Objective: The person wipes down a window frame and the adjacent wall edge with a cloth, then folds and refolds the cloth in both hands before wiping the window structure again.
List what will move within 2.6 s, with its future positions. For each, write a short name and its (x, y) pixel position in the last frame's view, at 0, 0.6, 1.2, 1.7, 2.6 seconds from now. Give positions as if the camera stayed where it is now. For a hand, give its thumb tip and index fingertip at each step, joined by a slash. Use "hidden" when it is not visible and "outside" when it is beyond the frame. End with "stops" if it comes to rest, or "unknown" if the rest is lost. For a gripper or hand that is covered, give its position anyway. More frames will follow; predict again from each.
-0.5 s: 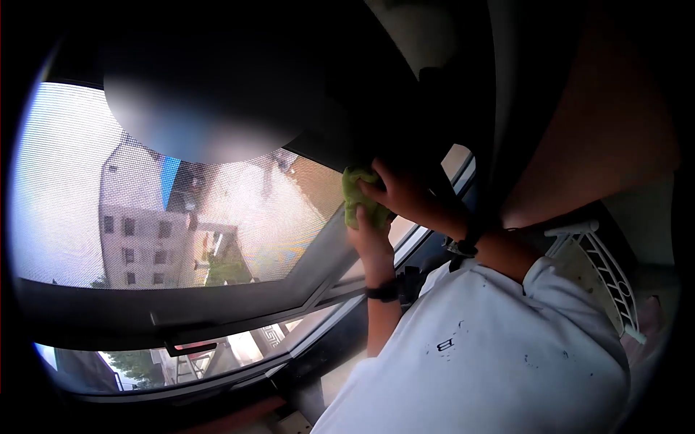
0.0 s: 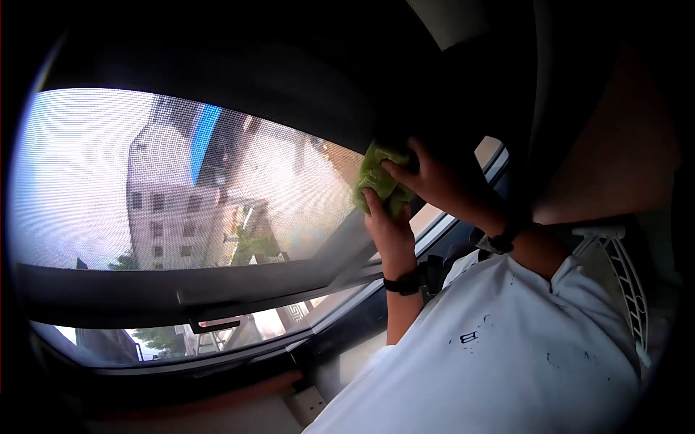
green cloth: (382, 178) (384, 175) (386, 182) (305, 248) (286, 283)
left hand: (400, 203)/(368, 181) (373, 187)/(397, 176) (370, 197)/(392, 189) (297, 266)/(310, 249) (279, 294)/(286, 288)
right hand: (384, 167)/(399, 140) (382, 176)/(397, 146) (389, 166)/(399, 152) (309, 239)/(301, 208) (298, 282)/(292, 276)

